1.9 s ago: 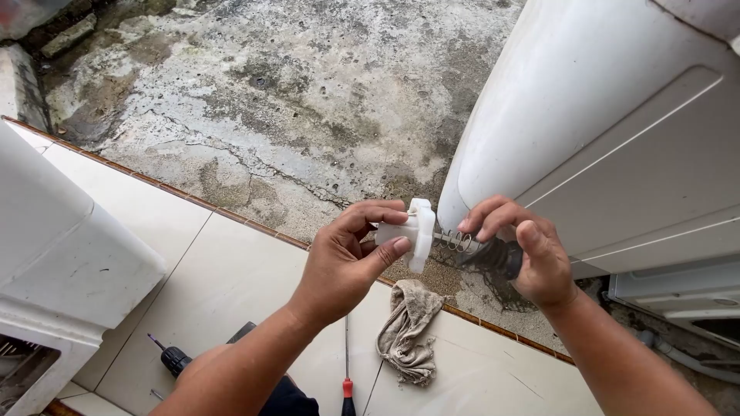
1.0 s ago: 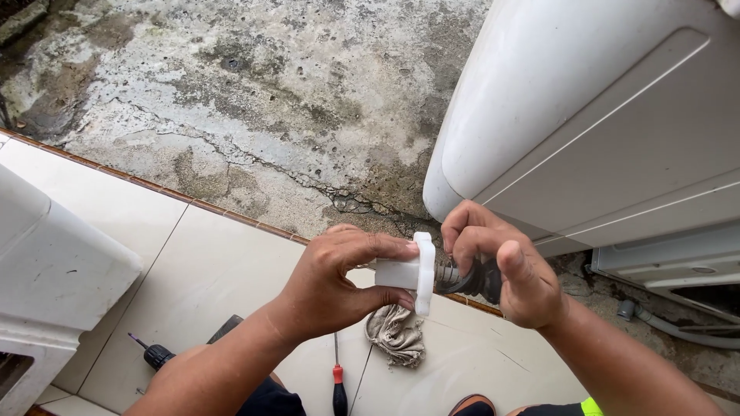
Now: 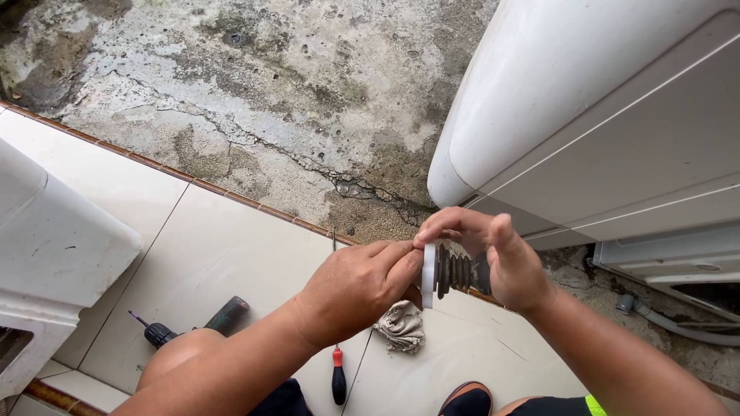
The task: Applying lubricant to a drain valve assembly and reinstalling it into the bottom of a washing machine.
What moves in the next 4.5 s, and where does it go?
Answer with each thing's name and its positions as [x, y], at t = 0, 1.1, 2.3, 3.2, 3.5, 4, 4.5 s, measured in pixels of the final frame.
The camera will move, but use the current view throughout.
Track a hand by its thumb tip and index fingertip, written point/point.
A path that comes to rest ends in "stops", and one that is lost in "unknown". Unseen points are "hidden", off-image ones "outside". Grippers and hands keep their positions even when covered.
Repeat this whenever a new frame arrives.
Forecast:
white drain valve assembly with spring and black rubber bellows: [445, 274] [454, 259] [447, 277] [459, 265] [446, 266] [442, 261] [449, 272]
left hand: [420, 270]/[417, 256] [427, 304]/[403, 219] [429, 284]/[424, 236] [455, 286]/[413, 235] [421, 264]/[409, 255] [400, 262]/[403, 251] [428, 298]/[413, 260]
right hand: [506, 219]/[425, 242] [554, 180]/[520, 262] [511, 240]/[447, 288] [557, 186]/[473, 246] [523, 194]/[449, 241] [514, 188]/[474, 251] [513, 195]/[493, 263]

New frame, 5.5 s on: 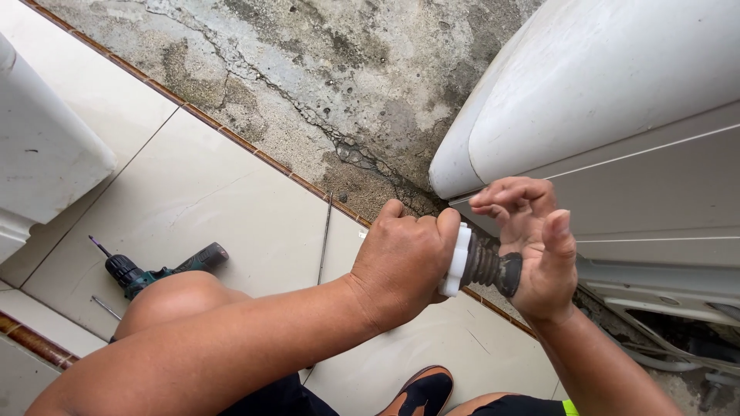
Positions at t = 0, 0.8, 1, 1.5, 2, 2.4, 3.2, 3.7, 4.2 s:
white drain valve assembly with spring and black rubber bellows: [474, 261] [451, 263] [442, 257] [388, 284] [337, 351] [247, 370] [91, 348] [157, 330] [146, 334]
left hand: [433, 282]/[438, 238] [416, 281]/[431, 238] [414, 259]/[429, 229] [388, 268]/[370, 250] [345, 339]/[330, 275] [268, 412]/[183, 355] outside/[4, 363] [191, 368]/[97, 338] [172, 368]/[53, 352]
right hand: [566, 210]/[500, 200] [480, 209]/[424, 193] [465, 204]/[423, 202] [404, 229]/[379, 262] [321, 336]/[308, 362] [224, 297]/[225, 324] [117, 222]/[80, 298] [114, 202]/[132, 303] [116, 220]/[141, 301]

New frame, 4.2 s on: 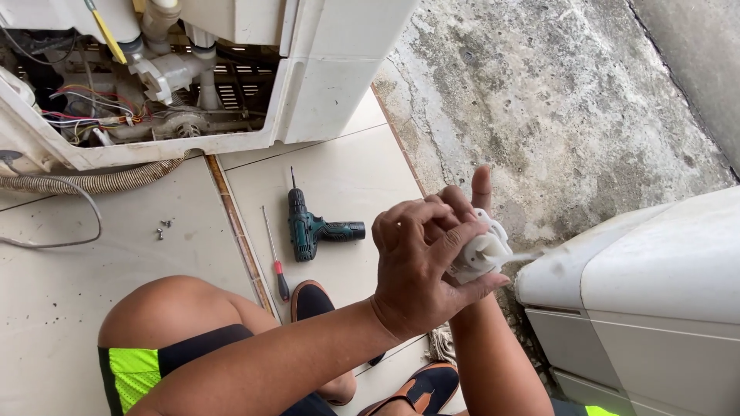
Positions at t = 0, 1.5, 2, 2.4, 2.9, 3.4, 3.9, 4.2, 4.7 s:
white drain valve assembly with spring and black rubber bellows: [482, 247] [410, 218] [411, 226] [416, 221] [415, 220] [410, 217] [409, 213] [399, 198] [393, 188]
left hand: [501, 273]/[481, 224] [366, 180]/[394, 191] [368, 194]/[397, 197] [371, 184]/[401, 188] [383, 180]/[412, 187] [377, 174]/[406, 180] [372, 164]/[405, 175] [362, 153]/[393, 166] [347, 136]/[386, 152]
right hand: [481, 180]/[474, 229] [468, 186]/[410, 190] [467, 195]/[405, 201] [469, 187]/[406, 201] [467, 192]/[416, 204] [463, 197]/[418, 198] [461, 195]/[420, 197] [427, 189]/[424, 174] [387, 213]/[424, 175]

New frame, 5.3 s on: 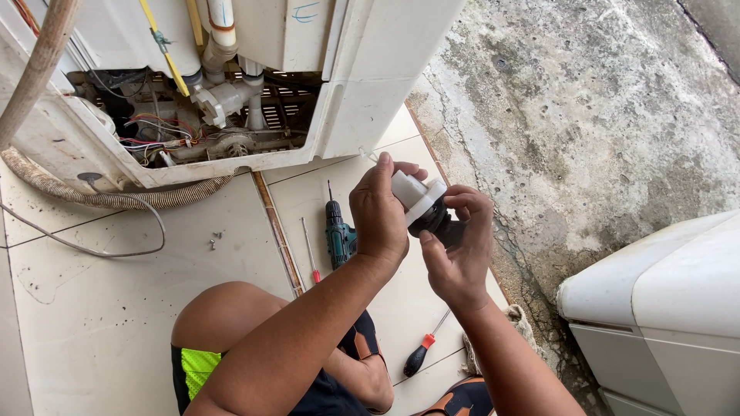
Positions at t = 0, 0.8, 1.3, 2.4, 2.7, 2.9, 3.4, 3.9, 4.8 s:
white drain valve assembly with spring and black rubber bellows: [424, 203] [435, 201] [494, 152] outside hidden hidden hidden hidden hidden
left hand: [381, 156]/[418, 169] [396, 153]/[432, 171] [471, 98]/[499, 124] unknown
right hand: [425, 231]/[450, 203] [442, 231]/[453, 224] [498, 189]/[516, 164] outside/[655, 283] outside unknown

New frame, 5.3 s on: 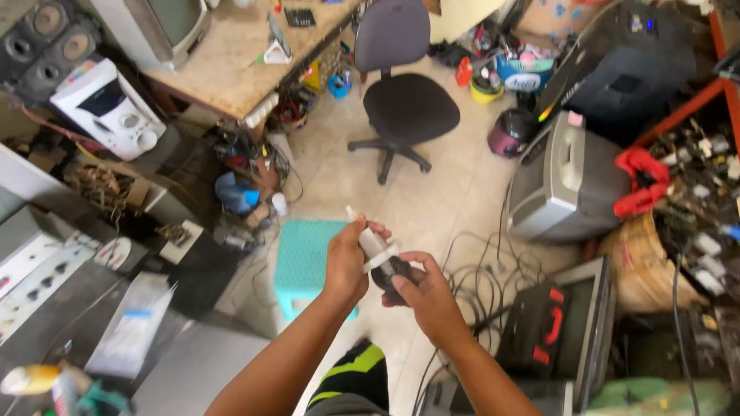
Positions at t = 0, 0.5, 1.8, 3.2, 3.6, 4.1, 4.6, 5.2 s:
white drain valve assembly with spring and black rubber bellows: [383, 259] [446, 119] [244, 3] outside outside outside outside outside
left hand: [360, 219]/[381, 229] [420, 94]/[440, 98] outside outside outside outside outside outside
right hand: [398, 280]/[402, 259] [464, 131]/[458, 116] [381, 86]/[383, 89] outside outside outside outside outside

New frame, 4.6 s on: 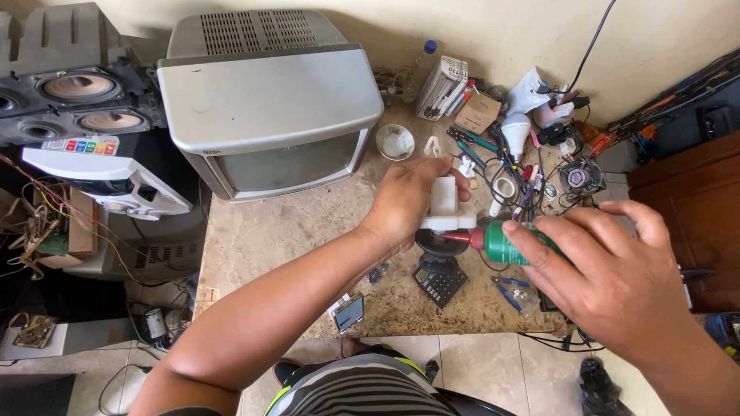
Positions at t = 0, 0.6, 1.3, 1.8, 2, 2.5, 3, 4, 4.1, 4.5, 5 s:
white drain valve assembly with spring and black rubber bellows: [445, 221] [451, 224] [417, 239] [366, 250] [349, 262] [274, 366] outside outside outside hidden hidden
green lubricant bottle with red nozzle: [512, 244] [525, 242] [530, 238] [410, 222] [406, 229] [394, 243] [394, 243] hidden hidden hidden hidden
left hand: [446, 156]/[463, 185] [454, 164]/[470, 189] [413, 187]/[429, 207] [347, 212]/[368, 220] [321, 229]/[342, 233] [224, 329]/[253, 318] outside outside outside unknown
right hand: [524, 249]/[514, 232] [534, 248]/[521, 236] [520, 264]/[548, 225] [402, 233]/[419, 216] [403, 241]/[415, 222] [330, 398]/[264, 344] outside unknown

